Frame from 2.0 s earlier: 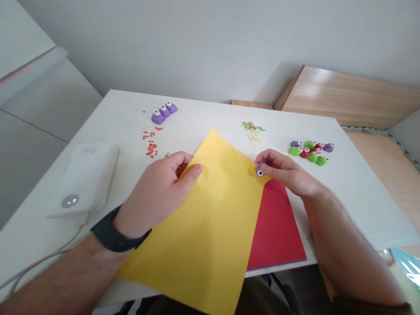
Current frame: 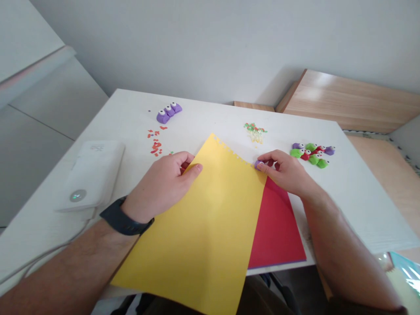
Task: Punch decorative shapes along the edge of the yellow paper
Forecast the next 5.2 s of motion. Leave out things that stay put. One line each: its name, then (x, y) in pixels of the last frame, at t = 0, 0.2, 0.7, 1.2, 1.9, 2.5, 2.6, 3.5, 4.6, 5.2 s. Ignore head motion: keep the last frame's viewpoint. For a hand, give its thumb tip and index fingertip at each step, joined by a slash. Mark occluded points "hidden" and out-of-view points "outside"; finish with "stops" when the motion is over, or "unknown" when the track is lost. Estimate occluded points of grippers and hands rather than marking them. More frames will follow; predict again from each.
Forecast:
purple craft punch: (259, 164) (259, 164) (263, 162) (265, 157) (267, 154) (264, 155) (263, 155) (263, 155) (268, 158) (270, 151)
right hand: (259, 165)/(258, 162) (259, 164)/(258, 162) (264, 156)/(263, 159) (270, 148)/(266, 157) (272, 147)/(268, 154) (269, 152)/(268, 154) (269, 153)/(267, 156) (269, 157)/(266, 154) (268, 157)/(269, 153) (272, 154)/(271, 148)

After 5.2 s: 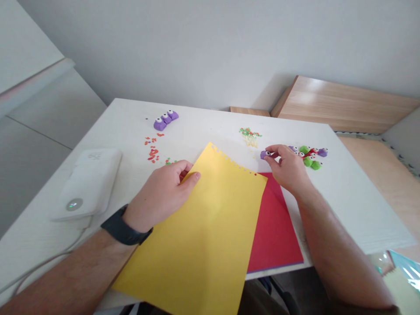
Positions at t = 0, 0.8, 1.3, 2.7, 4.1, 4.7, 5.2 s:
yellow paper sheet: (198, 233) (202, 224) (203, 228) (204, 236) (207, 224) (204, 221) (204, 221)
purple craft punch: (264, 155) (272, 156) (278, 157) stops
purple craft punch: (173, 115) (173, 115) (173, 115) (175, 112) (264, 155) stops
left hand: (200, 175)/(193, 182) (199, 167)/(195, 175) (197, 169)/(194, 177) (195, 172)/(195, 178) (199, 166)/(196, 172) stops
right hand: (267, 157)/(266, 152) (270, 154)/(269, 150) (264, 158)/(263, 158) (172, 118)/(172, 111) (264, 158)/(260, 149) stops

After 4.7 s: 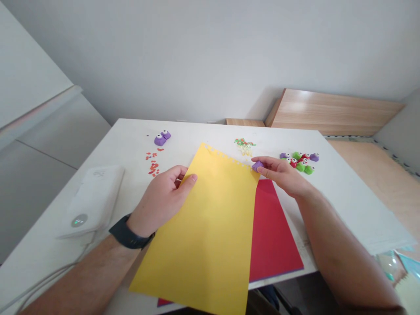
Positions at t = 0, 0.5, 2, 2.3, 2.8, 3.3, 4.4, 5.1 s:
right hand: (257, 167)/(251, 161) (259, 166)/(253, 159) (257, 172)/(253, 163) (256, 174)/(251, 168) (256, 175)/(251, 170) (256, 177)/(251, 173) stops

